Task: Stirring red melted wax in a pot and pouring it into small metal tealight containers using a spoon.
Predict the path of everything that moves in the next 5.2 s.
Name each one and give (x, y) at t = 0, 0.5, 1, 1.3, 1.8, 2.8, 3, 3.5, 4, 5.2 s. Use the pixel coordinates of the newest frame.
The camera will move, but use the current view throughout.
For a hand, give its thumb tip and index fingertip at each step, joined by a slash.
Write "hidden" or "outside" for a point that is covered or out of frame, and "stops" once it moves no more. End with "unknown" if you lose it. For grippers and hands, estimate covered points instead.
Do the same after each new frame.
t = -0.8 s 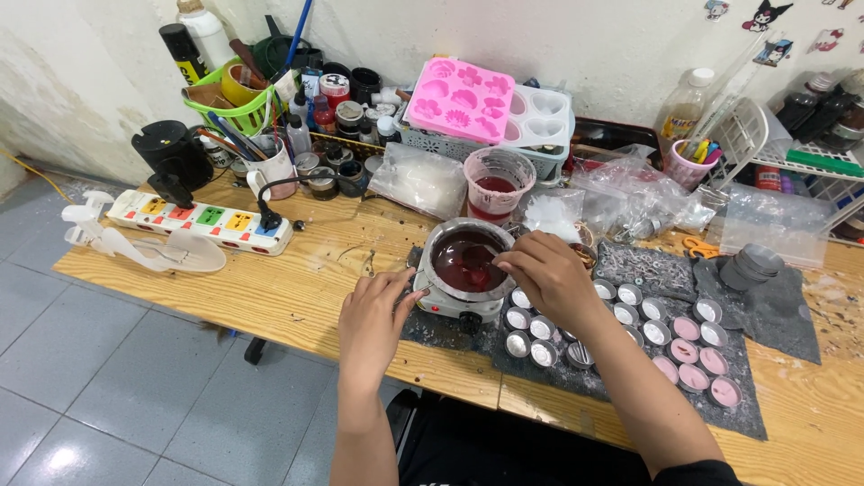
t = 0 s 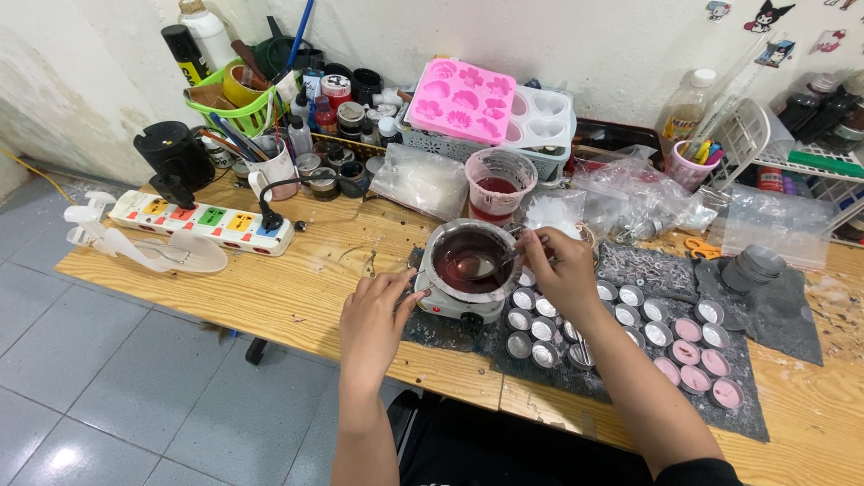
metal spoon: (497, 266) (485, 252) (491, 257) (492, 262) (492, 259) (489, 262) (489, 263) (489, 263) (494, 250) (497, 258)
right hand: (526, 235)/(520, 246) (501, 268)/(497, 257) (511, 268)/(505, 259) (510, 271)/(506, 265) (505, 274)/(505, 264) (503, 272)/(501, 266) (507, 273)/(508, 267) (505, 273)/(504, 267) (509, 264)/(508, 259) (538, 224)/(522, 239)

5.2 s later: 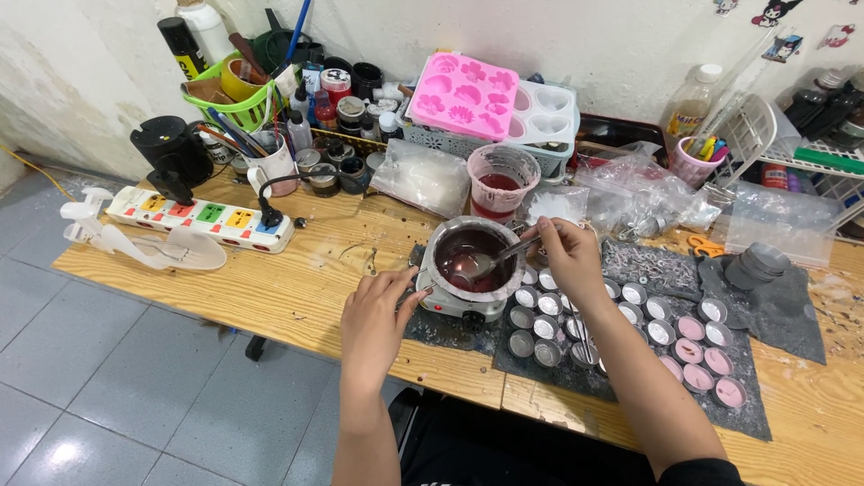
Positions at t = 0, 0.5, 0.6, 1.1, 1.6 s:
right hand: (541, 223)/(525, 237) (540, 222)/(524, 235) (536, 225)/(522, 237) (583, 219)/(582, 214) (570, 327)/(592, 336)

